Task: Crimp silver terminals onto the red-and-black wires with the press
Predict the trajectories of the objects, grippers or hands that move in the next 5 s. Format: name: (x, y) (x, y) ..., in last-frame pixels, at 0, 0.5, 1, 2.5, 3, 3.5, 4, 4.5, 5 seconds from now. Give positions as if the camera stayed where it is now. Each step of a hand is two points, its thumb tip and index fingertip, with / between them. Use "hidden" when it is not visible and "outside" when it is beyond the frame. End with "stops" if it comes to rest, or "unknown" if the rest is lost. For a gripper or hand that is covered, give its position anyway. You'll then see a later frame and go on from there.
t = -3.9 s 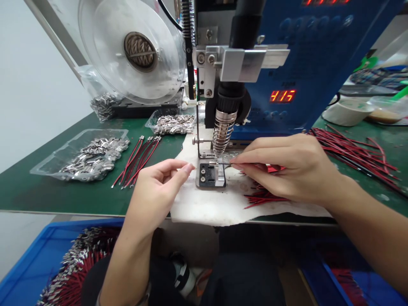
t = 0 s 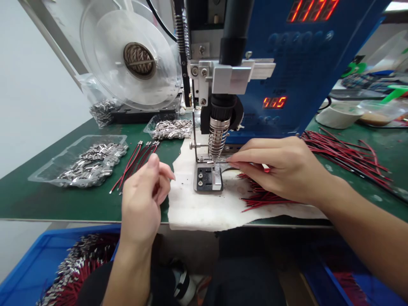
red-and-black wire with silver terminal: (256, 165) (257, 165) (256, 166) (243, 177) (244, 177) (244, 176) (245, 176) (260, 170) (258, 167)
left hand: (155, 155)/(172, 180) (167, 160)/(171, 185) (168, 161)/(168, 189) (172, 162)/(163, 196) (172, 162)/(164, 195) (172, 161)/(161, 196) (171, 162)/(165, 194) stops
right hand: (237, 163)/(230, 169) (238, 163)/(230, 168) (237, 164)/(230, 168) (244, 178)/(237, 178) (245, 177)/(236, 183) (244, 175)/(235, 184) (245, 174)/(238, 184) (240, 168)/(236, 173) (238, 164)/(233, 169)

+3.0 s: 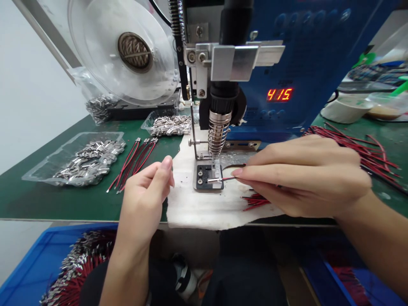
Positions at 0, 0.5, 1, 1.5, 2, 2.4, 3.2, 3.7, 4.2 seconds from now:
red-and-black wire with silver terminal: (245, 176) (246, 175) (247, 174) (263, 168) (261, 165) stops
right hand: (247, 176)/(237, 183) (246, 174)/(237, 184) (247, 173)/(239, 183) (242, 166)/(237, 171) (239, 161)/(234, 167) (238, 161)/(233, 166) (238, 160)/(230, 165) (238, 163)/(230, 168) (237, 161)/(228, 164)

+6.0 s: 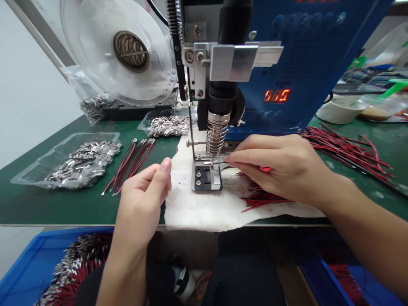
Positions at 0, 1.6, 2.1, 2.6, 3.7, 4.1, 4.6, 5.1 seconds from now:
red-and-black wire with silver terminal: (257, 166) hidden hidden (237, 149) (236, 150) (237, 150) (238, 149) (240, 148)

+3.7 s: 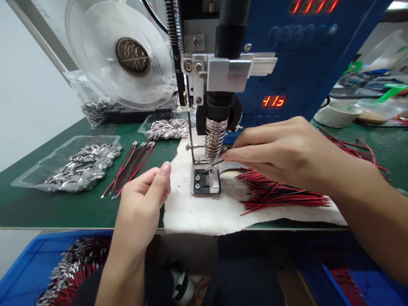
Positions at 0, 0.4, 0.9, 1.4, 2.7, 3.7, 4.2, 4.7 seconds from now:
red-and-black wire with silver terminal: (235, 154) (235, 154) (236, 154) (238, 153) (237, 152) (272, 181) (225, 232) (175, 191)
left hand: (166, 167)/(159, 199) (167, 166)/(162, 198) (167, 167)/(159, 201) (166, 165)/(158, 199) (167, 166)/(159, 200) (129, 180)/(131, 195) (235, 244)/(235, 238) (173, 206)/(173, 211)
right hand: (243, 155)/(234, 164) (242, 154)/(235, 164) (243, 154)/(234, 163) (244, 154)/(235, 166) (244, 154)/(236, 164) (258, 181)/(245, 183) (207, 212)/(205, 216) (223, 220)/(224, 211)

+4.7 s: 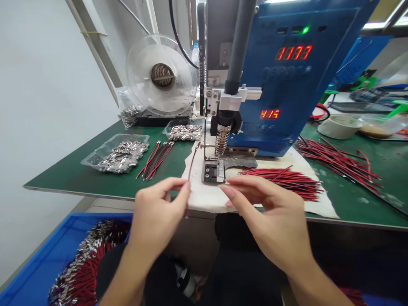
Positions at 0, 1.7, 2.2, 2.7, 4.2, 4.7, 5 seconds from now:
red-and-black wire with silver terminal: (189, 178) (167, 161) stops
small silver terminal: hidden hidden (129, 146) (174, 138) (206, 156) (208, 158) (212, 160)
red-and-black wire: hidden hidden hidden hidden hidden (273, 173) (262, 164)
left hand: (189, 185)/(188, 191) (137, 158)/(128, 158) (139, 147)/(127, 151) (179, 135)/(175, 140) (208, 155)/(200, 159) (209, 156)/(203, 158) (212, 160)/(205, 161)
right hand: (224, 188)/(226, 185) (289, 180)/(285, 177) (275, 181)/(270, 187) (272, 181)/(271, 187) (268, 181)/(274, 180) (262, 195)/(271, 185) (248, 167)/(252, 176)

